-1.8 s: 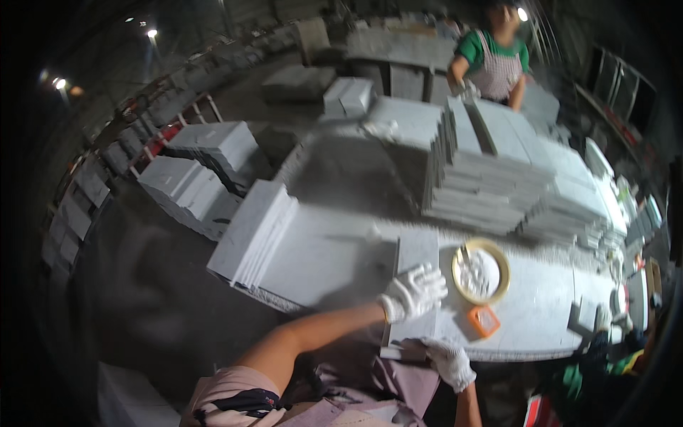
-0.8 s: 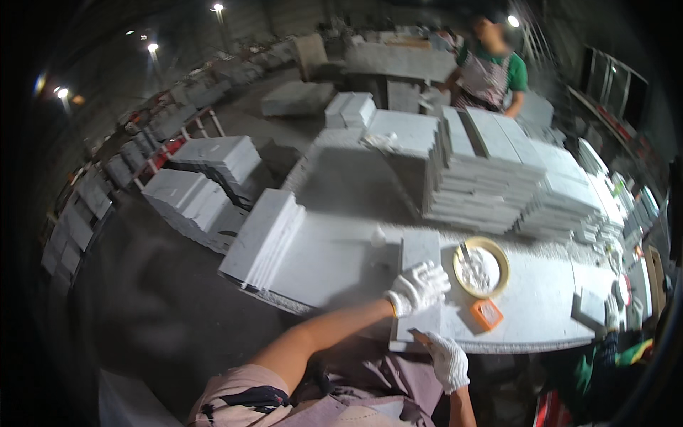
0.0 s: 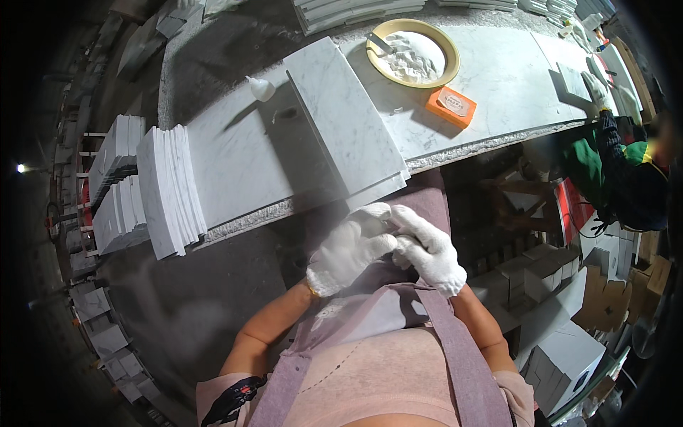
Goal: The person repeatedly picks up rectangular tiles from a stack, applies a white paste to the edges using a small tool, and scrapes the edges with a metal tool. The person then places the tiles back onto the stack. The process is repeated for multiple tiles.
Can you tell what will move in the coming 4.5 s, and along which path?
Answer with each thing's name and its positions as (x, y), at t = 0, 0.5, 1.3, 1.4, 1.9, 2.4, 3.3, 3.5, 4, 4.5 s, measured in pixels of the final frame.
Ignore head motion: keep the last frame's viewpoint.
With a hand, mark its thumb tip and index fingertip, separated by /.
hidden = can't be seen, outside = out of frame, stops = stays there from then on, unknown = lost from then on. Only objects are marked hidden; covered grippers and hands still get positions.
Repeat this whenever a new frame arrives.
rectangular white marble tile: (344, 113) (344, 113) (341, 92) stops
flat metal scraper blade: (391, 227) (435, 206) (445, 107) (439, 93) (403, 72) (402, 70) (419, 143) (413, 150) (411, 148) (453, 164)
left hand: (387, 235)/(389, 229) (380, 226)/(374, 217) (370, 164)/(364, 138) (370, 165)/(364, 139) (369, 164)/(364, 141) (369, 164)/(364, 143) (370, 163)/(364, 143) (369, 163)/(364, 143) (369, 164)/(365, 143) (295, 132)/(276, 121)
right hand: (399, 244)/(394, 213) (430, 222)/(426, 214) (453, 129)/(454, 108) (450, 111)/(451, 91) (416, 74)/(414, 70) (416, 71)/(410, 71) (435, 151)/(433, 140) (429, 164)/(429, 148) (432, 165)/(430, 148) (454, 183)/(445, 175)

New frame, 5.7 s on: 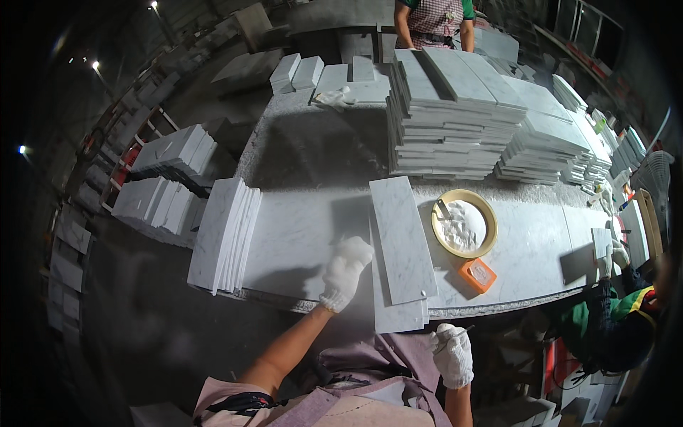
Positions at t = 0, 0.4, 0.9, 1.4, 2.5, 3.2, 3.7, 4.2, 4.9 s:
flat metal scraper blade: (461, 332) (439, 319) (438, 311) (428, 300) (424, 297) (425, 306) (439, 324) stops
small white glue bottle: (356, 247) (397, 259) (396, 262) (395, 264) (396, 263) (396, 260) (399, 274) (406, 282) (407, 282)
left hand: (363, 255)/(360, 244) (395, 271)/(399, 264) (402, 272)/(402, 264) (404, 273)/(402, 263) (402, 272)/(402, 262) (397, 270)/(394, 250) (384, 270)/(402, 264) (390, 273)/(408, 268) (391, 273)/(409, 270)
right hand: (456, 338)/(443, 329) (447, 338)/(444, 329) (436, 325)/(439, 303) (430, 318)/(432, 300) (425, 319)/(426, 300) (423, 327)/(427, 310) (432, 343)/(442, 324) (437, 348)/(445, 325) (436, 348)/(443, 325)

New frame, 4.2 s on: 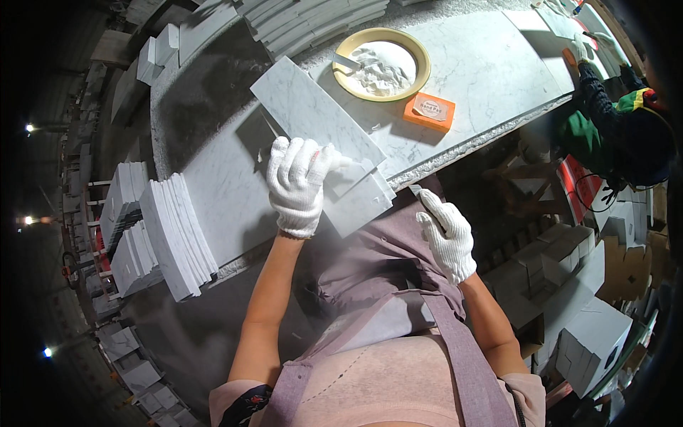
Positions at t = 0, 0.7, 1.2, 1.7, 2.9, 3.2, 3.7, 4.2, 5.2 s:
flat metal scraper blade: (417, 192) (417, 192) (419, 191) (445, 183) (435, 175) (443, 176) (442, 182) (442, 188) (440, 181)
small white glue bottle: (339, 164) (341, 164) (341, 163) (283, 152) (252, 127) stops
left hand: (321, 164)/(330, 148) (321, 164)/(333, 149) (321, 161)/(331, 151) (299, 151)/(280, 137) (289, 174)/(283, 171) (361, 246)/(350, 254) (398, 287)/(406, 274) (362, 232)/(363, 220) (377, 172)/(373, 138)
right hand: (427, 221)/(419, 191) (426, 221)/(418, 191) (421, 216)/(423, 191) (444, 200)/(453, 173) (437, 192)/(435, 184) (444, 192)/(441, 183) (437, 209)/(439, 194) (444, 204)/(444, 191) (441, 200)/(443, 188)

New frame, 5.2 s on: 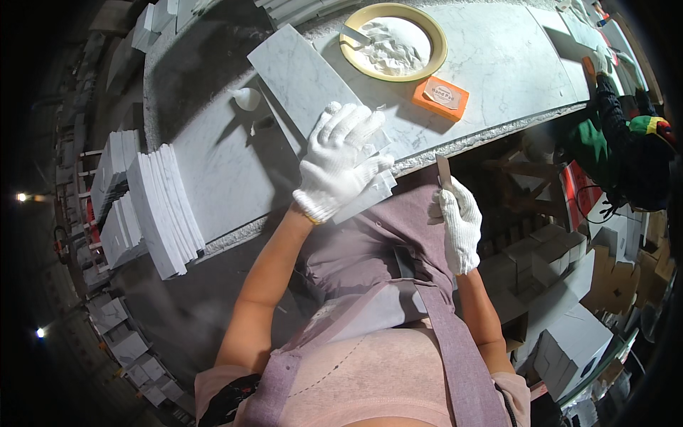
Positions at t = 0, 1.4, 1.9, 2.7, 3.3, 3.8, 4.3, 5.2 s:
flat metal scraper blade: (444, 172) (384, 179) (431, 155) (360, 130) (350, 145) (357, 142) (359, 135) (383, 183)
left hand: (379, 156)/(378, 120) (386, 203)/(377, 208) (381, 171)/(376, 135) (327, 113)/(324, 94) (325, 112)/(324, 94) (324, 113)/(323, 95) (325, 111)/(325, 94) (349, 206)/(342, 189)
right hand: (443, 193)/(445, 179) (388, 214)/(391, 183) (440, 181)/(437, 165) (390, 148)/(380, 130) (384, 152)/(365, 140) (395, 142)/(375, 131) (397, 145)/(377, 133) (405, 210)/(403, 178)

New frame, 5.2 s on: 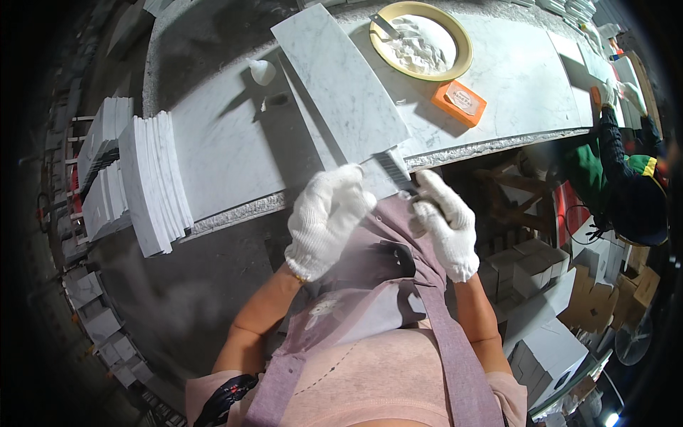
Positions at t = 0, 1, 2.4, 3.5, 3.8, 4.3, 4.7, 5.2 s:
flat metal scraper blade: (397, 176) (422, 194) (423, 192) (438, 185) (438, 180) (453, 176) (395, 123) (399, 116)
small gray sandpaper piece: (275, 100) (277, 100) (275, 105) (389, 131) (389, 129) hidden hidden hidden
left hand: (366, 195)/(359, 177) (276, 105)/(265, 91) (273, 113)/(273, 105) (387, 133)/(384, 125) (387, 134)/(385, 131) (288, 101)/(280, 90) (290, 138)/(286, 127) (294, 139)/(283, 123)
right hand: (417, 206)/(418, 174) (424, 219)/(421, 207) (422, 213)/(423, 206) (434, 207)/(434, 199) (435, 207)/(433, 195) (443, 193)/(440, 187) (403, 150)/(403, 137) (408, 144)/(406, 137)

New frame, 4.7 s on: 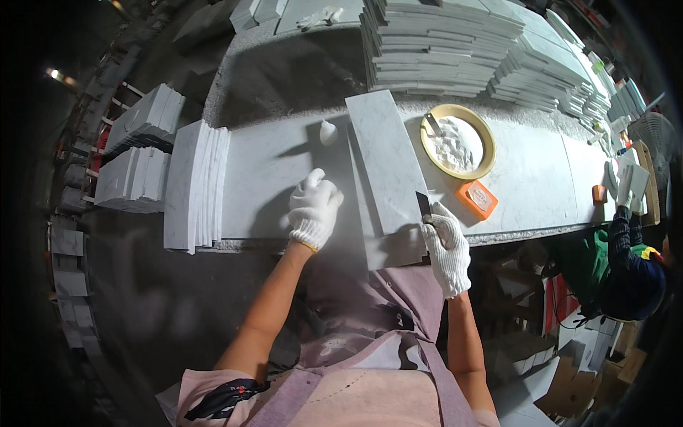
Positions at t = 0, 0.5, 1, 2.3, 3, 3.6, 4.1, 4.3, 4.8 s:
rectangular white marble tile: (388, 160) (388, 160) (376, 159) (177, 189) (188, 185) stops
flat metal scraper blade: (425, 207) (428, 202) (376, 226) (404, 241) (403, 239) (432, 260) (473, 285) (479, 274) (476, 263)
left hand: (335, 196)/(334, 186) (341, 199)/(335, 182) (369, 196)/(341, 176) (156, 220)/(161, 218) (162, 214)/(165, 212) (239, 207)/(239, 194) (410, 181)/(408, 142) (413, 275)/(429, 235) (401, 279)/(403, 251)
right hand: (426, 229)/(428, 220) (430, 226)/(429, 219) (390, 240)/(390, 231) (398, 260)/(399, 248) (395, 258)/(394, 248) (422, 278)/(422, 268) (456, 302)/(457, 295) (462, 289)/(463, 280) (461, 278)/(460, 270)

